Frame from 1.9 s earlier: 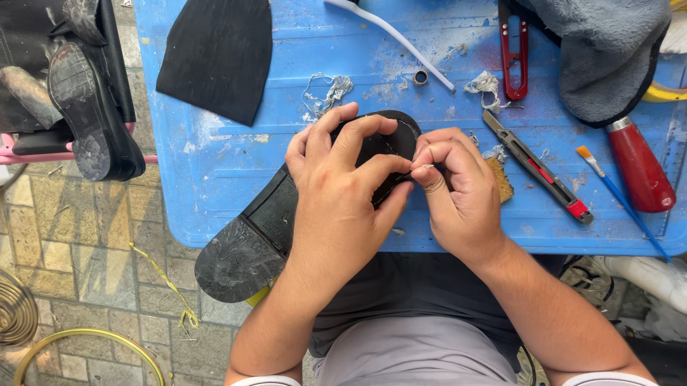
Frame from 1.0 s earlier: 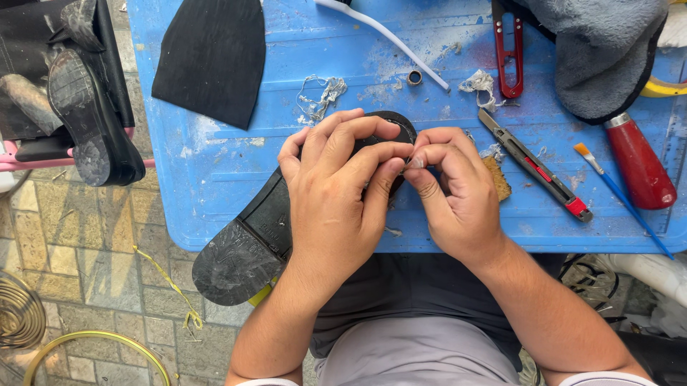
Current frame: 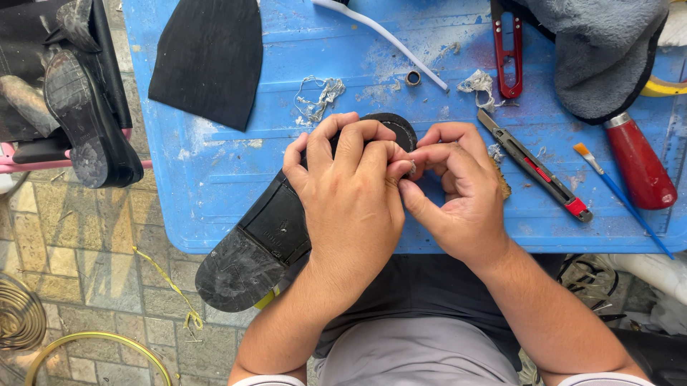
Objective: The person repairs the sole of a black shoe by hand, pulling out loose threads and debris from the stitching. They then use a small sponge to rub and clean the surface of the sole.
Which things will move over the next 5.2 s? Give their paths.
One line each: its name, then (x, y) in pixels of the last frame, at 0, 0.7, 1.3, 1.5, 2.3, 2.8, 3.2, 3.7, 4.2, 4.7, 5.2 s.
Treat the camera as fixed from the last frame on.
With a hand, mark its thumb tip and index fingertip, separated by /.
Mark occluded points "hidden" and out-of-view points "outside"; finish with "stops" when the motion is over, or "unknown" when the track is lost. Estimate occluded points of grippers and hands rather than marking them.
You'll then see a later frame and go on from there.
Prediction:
clump of white thread: (413, 166) (427, 161) (424, 157) (421, 168) (425, 158) (439, 152) (434, 156) (436, 134) (436, 133) (425, 142) (434, 134)
left hand: (398, 161)/(392, 154) (410, 175)/(403, 157) (399, 158)/(394, 152) (399, 157)/(395, 154) (397, 178)/(395, 162) (418, 166)/(402, 162) (422, 144)/(407, 140) (408, 156)/(404, 146) (413, 153)/(398, 156) (415, 133)/(404, 124) (421, 169)/(405, 147)
right hand: (403, 183)/(409, 156) (418, 160)/(416, 158) (409, 178)/(414, 155) (404, 171)/(413, 166) (419, 161)/(416, 155) (435, 156)/(428, 147) (404, 178)/(406, 153) (423, 139)/(421, 143) (431, 141)/(434, 124) (408, 162)/(408, 146) (420, 136)/(422, 140)

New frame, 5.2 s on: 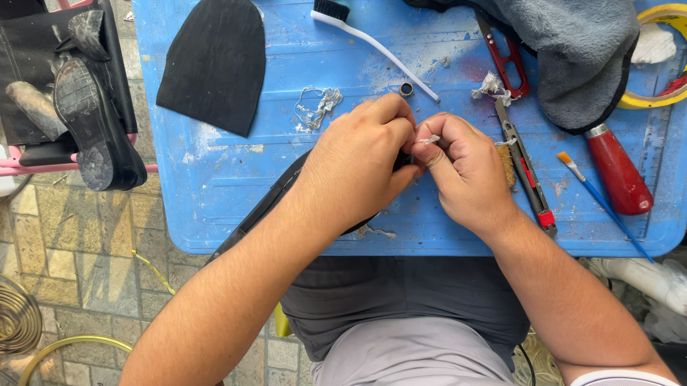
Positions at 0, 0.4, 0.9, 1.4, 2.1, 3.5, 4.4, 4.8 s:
clump of white thread: (428, 140) (419, 134) (416, 131) (425, 129) (414, 131) (412, 123) (423, 145) (424, 132)
left hand: (416, 172)/(401, 152) (406, 130)/(397, 121) (415, 127)/(402, 121) (410, 171)/(405, 147) (399, 140)/(394, 127) (399, 140)/(392, 127) (408, 152)/(401, 136) (402, 134)/(394, 130)
right hand: (415, 141)/(417, 146) (430, 133)/(422, 130) (415, 157)/(414, 154) (421, 145)/(425, 152) (414, 159)/(409, 137) (423, 140)/(415, 131) (421, 135)/(420, 137) (432, 136)/(428, 119)

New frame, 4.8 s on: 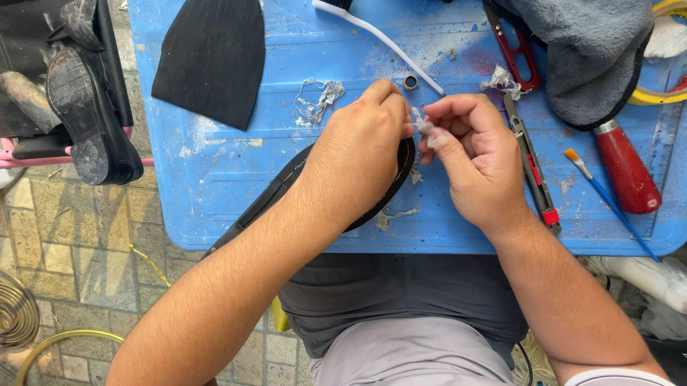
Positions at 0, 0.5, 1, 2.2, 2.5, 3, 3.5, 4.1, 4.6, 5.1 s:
black leather shoe: (303, 195) (306, 197) (311, 202) (307, 207) (319, 218) (240, 201) (245, 186) stops
clump of white thread: (427, 129) (415, 127) (420, 122) (414, 120) (402, 143) (383, 179) (391, 167) (393, 179) (391, 172) (394, 188)
left hand: (405, 131)/(396, 125) (407, 118)/(394, 121) (402, 115)/(412, 97) (406, 118)/(397, 122) (413, 118)/(401, 109) (298, 247)/(312, 132) (385, 213)/(374, 161) (385, 182)/(376, 178) (377, 174)/(369, 172) (380, 205)/(375, 176)
right hand: (436, 133)/(432, 115) (408, 146)/(412, 120) (418, 125)/(416, 132) (409, 133)/(402, 125) (405, 127)/(406, 124) (395, 181)/(394, 178) (400, 174)/(391, 171) (394, 174)/(394, 169) (396, 188)/(385, 171) (397, 176)/(384, 170)

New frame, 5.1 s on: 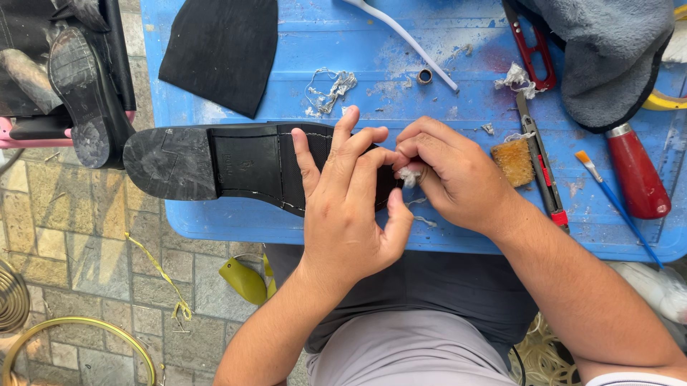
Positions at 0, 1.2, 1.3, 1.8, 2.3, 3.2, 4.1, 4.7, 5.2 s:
black leather shoe: (264, 166) (255, 160) (255, 160) (255, 160) (245, 134) (239, 169) (230, 166) (235, 166) (240, 169)
black and red utility knife: (541, 163) (541, 163) (541, 163) (541, 163) (541, 163) (541, 163) (541, 163) (547, 158) (466, 222)
clump of white thread: (408, 177) (473, 241) (561, 252) (511, 235) (475, 223) (475, 223) (475, 223) (475, 223) hidden
left hand: (396, 193)/(392, 163) (377, 227)/(373, 218) (361, 217)/(360, 212) (375, 243)/(371, 235) (335, 341)/(334, 297) (385, 331)/(372, 297) (332, 237)/(319, 221) (352, 221)/(338, 130) (356, 222)/(347, 152)
right hand: (411, 165)/(399, 158) (514, 250)/(505, 237) (552, 263)/(539, 248) (415, 238)/(427, 160) (366, 198)/(375, 158) (381, 203)/(373, 196) (521, 192)/(547, 173) (548, 186)/(566, 150) (437, 236)/(410, 207)

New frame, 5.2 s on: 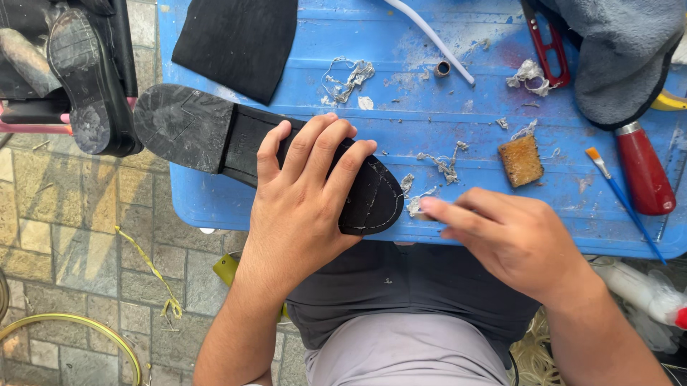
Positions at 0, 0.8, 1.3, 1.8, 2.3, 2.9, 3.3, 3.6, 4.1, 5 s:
black and red utility knife: (483, 218) (473, 185) (471, 183) (473, 184) (473, 184) (473, 180) (476, 182) (475, 182) (509, 156) (512, 162)
left hand: (371, 215)/(370, 143) (375, 214)/(366, 148) (375, 211)/(366, 149) (377, 214)/(367, 149) (379, 212)/(367, 149) (414, 209)/(399, 181) (400, 204)/(397, 197) (397, 195)/(391, 196) (391, 200)/(385, 199) (389, 206)/(385, 187)
right hand: (451, 232)/(427, 201) (428, 205)/(410, 183) (430, 205)/(401, 193) (432, 208)/(404, 190) (430, 202)/(405, 190) (428, 201)/(401, 193) (429, 205)/(403, 199) (430, 203)/(405, 199) (451, 173)/(450, 157) (404, 190)/(403, 185)

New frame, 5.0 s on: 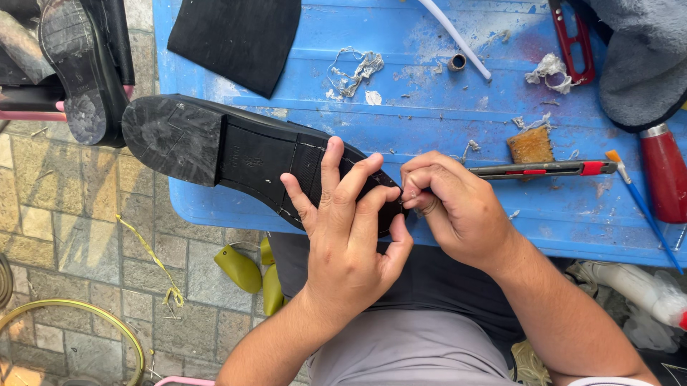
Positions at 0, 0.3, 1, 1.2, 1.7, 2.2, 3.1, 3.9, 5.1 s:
black and red utility knife: (534, 170) (534, 170) (527, 174) (522, 177) (481, 219) (475, 217) (475, 216) (483, 215) (500, 186)
left hand: (397, 213)/(393, 193) (403, 206)/(396, 197) (397, 202)/(386, 178) (391, 187)/(383, 169) (389, 174)/(385, 160) (387, 173)/(384, 162) (392, 209)/(397, 182) (403, 198)/(397, 191) (403, 195)/(395, 183)
right hand: (413, 195)/(413, 190) (416, 191)/(421, 192) (472, 180)/(473, 161) (467, 180)/(468, 164) (436, 219)/(431, 200) (427, 216)/(413, 191) (428, 216)/(409, 194) (438, 216)/(419, 198) (410, 189)/(416, 182)

